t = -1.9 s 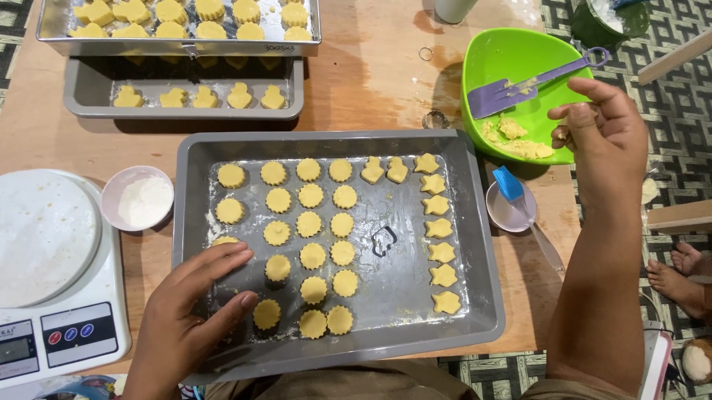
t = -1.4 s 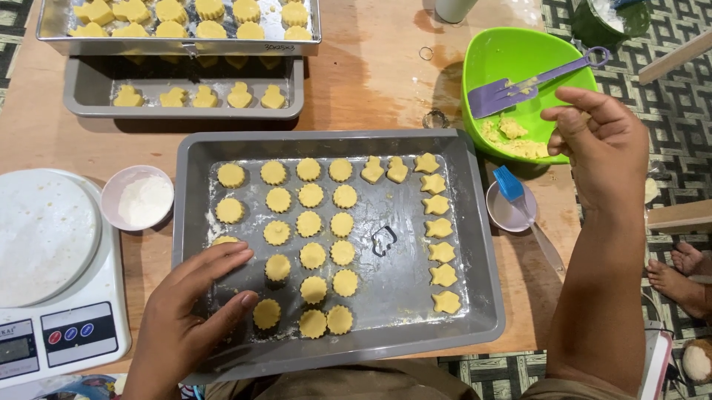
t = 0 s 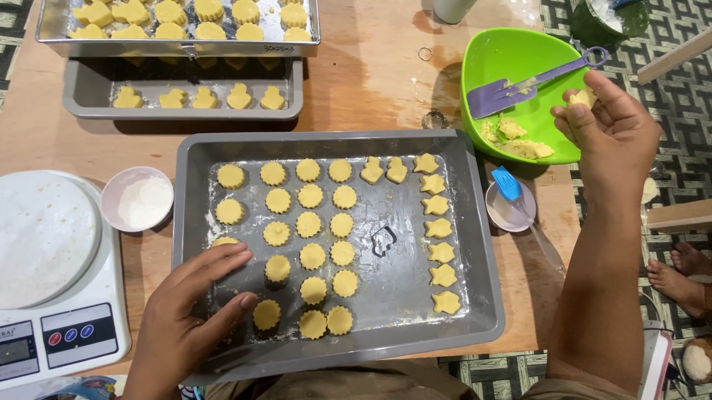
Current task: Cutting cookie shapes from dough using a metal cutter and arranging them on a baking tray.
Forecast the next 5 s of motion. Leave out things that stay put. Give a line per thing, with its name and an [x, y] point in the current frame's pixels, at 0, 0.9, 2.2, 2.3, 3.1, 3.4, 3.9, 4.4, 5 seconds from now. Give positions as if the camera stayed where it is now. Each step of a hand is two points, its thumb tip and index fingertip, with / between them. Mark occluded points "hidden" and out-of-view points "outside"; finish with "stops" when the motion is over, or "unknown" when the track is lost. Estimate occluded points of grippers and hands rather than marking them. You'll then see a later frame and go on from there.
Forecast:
piece of yellow dough: [581, 100] [564, 111] [591, 108] [588, 109] [566, 112] [558, 114] [575, 116] hidden hidden
right hand: [572, 103]/[592, 75] [569, 102]/[570, 94] [574, 105]/[572, 93] [569, 104]/[565, 96] [566, 109]/[572, 89] [573, 103]/[566, 88] [594, 96]/[576, 90] [557, 114]/[555, 101] [565, 109]/[557, 94]

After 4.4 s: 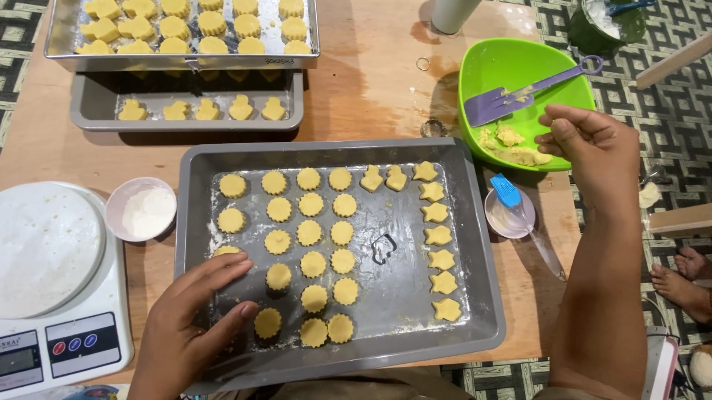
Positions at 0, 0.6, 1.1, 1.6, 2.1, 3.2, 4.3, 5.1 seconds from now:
piece of yellow dough: hidden hidden [570, 122] [553, 125] [549, 131] [552, 117] [377, 248] [380, 251]
right hand: [554, 122]/[552, 109] [562, 117]/[554, 102] [564, 126]/[558, 97] [548, 127]/[549, 109] [552, 118]/[548, 113] [556, 118]/[557, 101] [384, 253]/[372, 240] [391, 260]/[379, 240]

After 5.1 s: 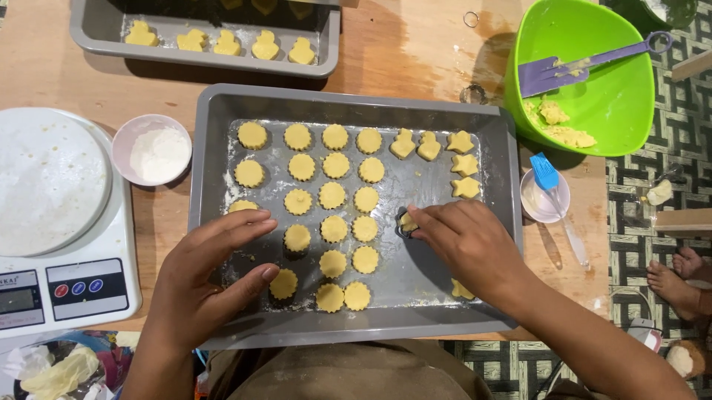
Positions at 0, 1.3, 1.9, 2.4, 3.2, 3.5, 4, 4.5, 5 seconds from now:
right hand: [417, 232]/[409, 210] [459, 239]/[407, 222] [452, 230]/[407, 219] [440, 230]/[414, 227] [434, 218]/[414, 220] [435, 227]/[407, 223] [453, 227]/[413, 218] [581, 174]/[574, 155] [562, 114]/[579, 99]

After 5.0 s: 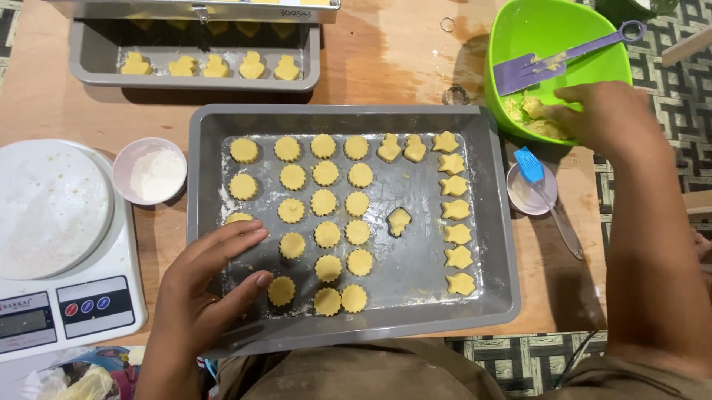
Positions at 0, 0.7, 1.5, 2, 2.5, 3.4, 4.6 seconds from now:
small pinch of yellow dough: hidden [528, 108] [566, 83] [615, 59] [604, 50] [585, 52] [596, 67]
right hand: [542, 109]/[558, 94] [521, 121]/[533, 106] [568, 75]/[565, 78] [590, 69]/[603, 66] [610, 52]/[600, 59] [594, 50]/[576, 58] [610, 48]/[579, 62]

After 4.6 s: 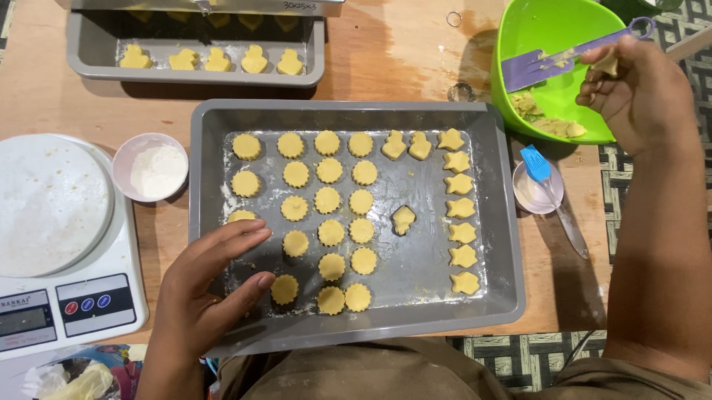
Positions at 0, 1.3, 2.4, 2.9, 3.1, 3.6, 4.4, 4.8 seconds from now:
small pinch of yellow dough: [606, 63] hidden [616, 48] [612, 40] [609, 47] [618, 40] [612, 49] [596, 71]
left hand: [269, 276]/[266, 236] [270, 275]/[268, 236] [271, 276]/[269, 236] [270, 275]/[268, 236] [269, 276]/[268, 235] [270, 276]/[268, 235] [265, 275]/[261, 235] [249, 280]/[246, 234]
right hand: [622, 43]/[589, 57] [608, 44]/[589, 49] [615, 40]/[610, 33] [608, 46]/[602, 23] [614, 42]/[600, 42] [623, 35]/[608, 30] [641, 38]/[610, 37] [603, 67]/[595, 55]

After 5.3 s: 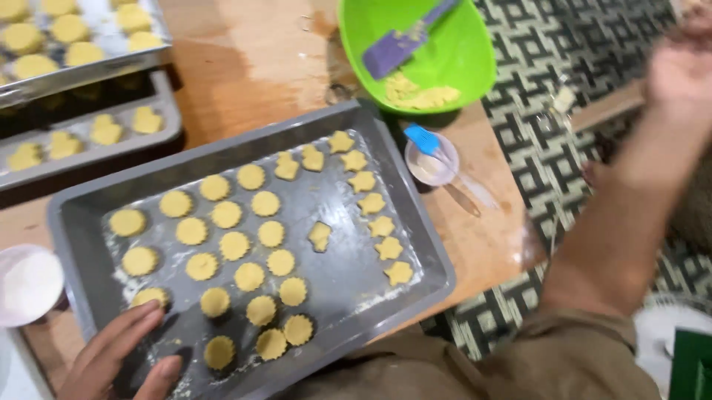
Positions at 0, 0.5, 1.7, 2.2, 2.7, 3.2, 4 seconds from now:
small pinch of yellow dough: hidden hidden [330, 274] [340, 272] [342, 267] [343, 263] hidden
left hand: [179, 358]/[164, 311] [183, 354]/[170, 306] [181, 357]/[168, 313] [183, 357]/[165, 321] [151, 376]/[138, 327] [158, 373]/[147, 322] [171, 355]/[152, 313]
right hand: outside/[710, 17] outside/[502, 25] [339, 276]/[325, 268] [358, 282]/[331, 263] [375, 311]/[343, 262] [362, 273]/[340, 259] [367, 277]/[333, 267]

